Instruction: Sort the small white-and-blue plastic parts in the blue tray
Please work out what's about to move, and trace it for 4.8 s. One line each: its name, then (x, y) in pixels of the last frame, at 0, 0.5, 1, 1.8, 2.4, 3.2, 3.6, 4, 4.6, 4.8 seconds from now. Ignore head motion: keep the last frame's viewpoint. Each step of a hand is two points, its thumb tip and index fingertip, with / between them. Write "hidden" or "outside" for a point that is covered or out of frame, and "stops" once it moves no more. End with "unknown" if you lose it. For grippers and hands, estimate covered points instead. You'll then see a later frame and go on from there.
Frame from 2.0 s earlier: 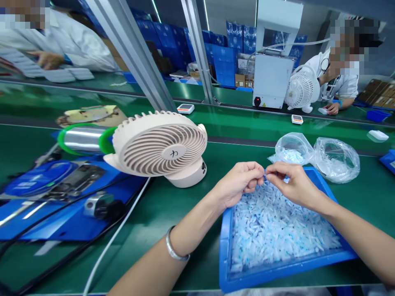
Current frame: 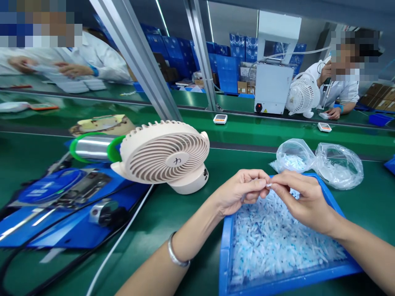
small bunch of white-and-blue plastic parts: (267, 184) (266, 185) (268, 181) (266, 184) (263, 188) (267, 192) (267, 200) (267, 193) stops
left hand: (271, 182)/(269, 188) (274, 181)/(264, 191) (269, 172)/(267, 189) (269, 176)/(262, 195) (271, 179)/(269, 185) (278, 190)/(269, 200) (281, 199)/(268, 209) (278, 192)/(270, 204) stops
right hand: (274, 186)/(266, 192) (279, 189)/(269, 201) (276, 184)/(270, 191) (274, 188)/(267, 195) (269, 193)/(267, 197) (275, 192)/(270, 199) (277, 193)/(272, 204) (281, 197)/(275, 207) stops

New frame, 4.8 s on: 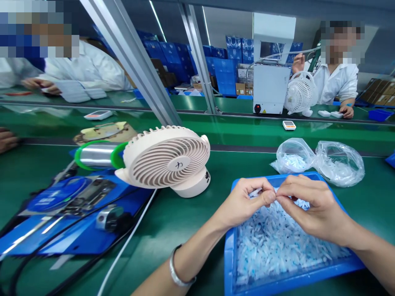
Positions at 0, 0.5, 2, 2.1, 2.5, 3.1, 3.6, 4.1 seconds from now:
small bunch of white-and-blue plastic parts: (271, 193) (268, 193) (253, 199) (253, 200) (253, 202) (261, 201) (266, 198) (267, 197)
left hand: (279, 193)/(273, 206) (285, 199)/(268, 209) (264, 185)/(253, 203) (264, 185)/(253, 203) (266, 189)/(253, 205) (277, 194)/(264, 207) stops

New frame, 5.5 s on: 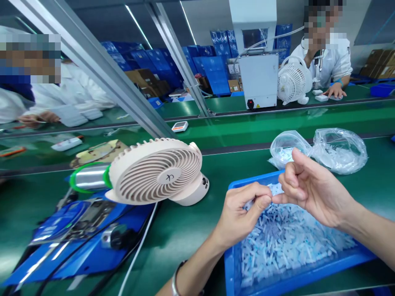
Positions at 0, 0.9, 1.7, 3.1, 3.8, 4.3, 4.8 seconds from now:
small bunch of white-and-blue plastic parts: (267, 200) (262, 205) (258, 212) (268, 206) (269, 210) (268, 206) (271, 198)
left hand: (270, 197)/(272, 206) (270, 205)/(266, 216) (269, 214)/(260, 220) (269, 206)/(269, 216) (275, 215)/(268, 227) (273, 207)/(268, 219) (271, 202)/(271, 208)
right hand: (290, 149)/(299, 186) (276, 205)/(268, 208) (268, 215)/(260, 220) (275, 207)/(276, 222) (276, 215)/(279, 230) (278, 214)/(282, 222) (276, 207)/(282, 211)

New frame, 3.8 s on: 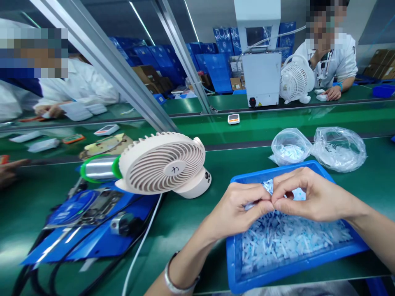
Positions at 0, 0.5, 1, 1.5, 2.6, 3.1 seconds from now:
small bunch of white-and-blue plastic parts: (269, 201) (268, 198) (271, 191) (263, 188) (265, 196) (259, 200)
left hand: (274, 206)/(267, 217) (272, 199)/(268, 209) (271, 195)/(270, 200) (258, 192)/(263, 194) (270, 195)/(263, 207) (260, 194)/(263, 205)
right hand: (276, 206)/(278, 219) (278, 205)/(281, 212) (276, 199)/(281, 203) (272, 188)/(271, 201) (275, 193)/(275, 209) (273, 192)/(266, 196)

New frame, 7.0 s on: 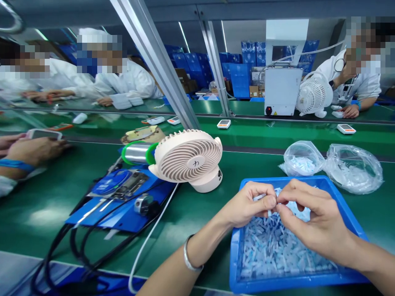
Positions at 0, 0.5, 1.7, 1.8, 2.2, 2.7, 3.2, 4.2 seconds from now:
small bunch of white-and-blue plastic parts: (271, 204) (273, 201) (270, 195) (265, 185) (263, 190) (263, 190) (260, 187) (264, 191)
left hand: (279, 201)/(270, 211) (282, 202)/(271, 211) (275, 196)/(270, 207) (270, 190)/(272, 195) (270, 185)/(269, 193) (272, 184)/(269, 193) (271, 180)/(264, 189) (274, 183)/(271, 189)
right hand: (283, 208)/(275, 212) (283, 203)/(278, 217) (276, 207)/(282, 214) (276, 202)/(278, 211) (272, 206)/(267, 206) (271, 211)/(269, 210) (289, 202)/(285, 208) (268, 220)/(268, 223)

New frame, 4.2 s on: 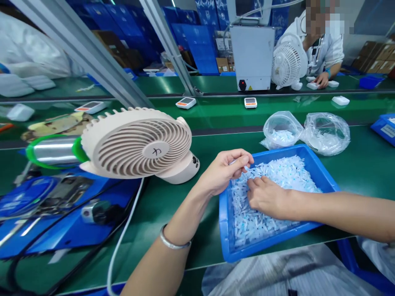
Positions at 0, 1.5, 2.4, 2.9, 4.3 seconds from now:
right hand: (255, 194)/(255, 197) (267, 197)/(266, 201) (260, 171)/(261, 175) (252, 189)/(250, 190) (259, 163)/(251, 165)

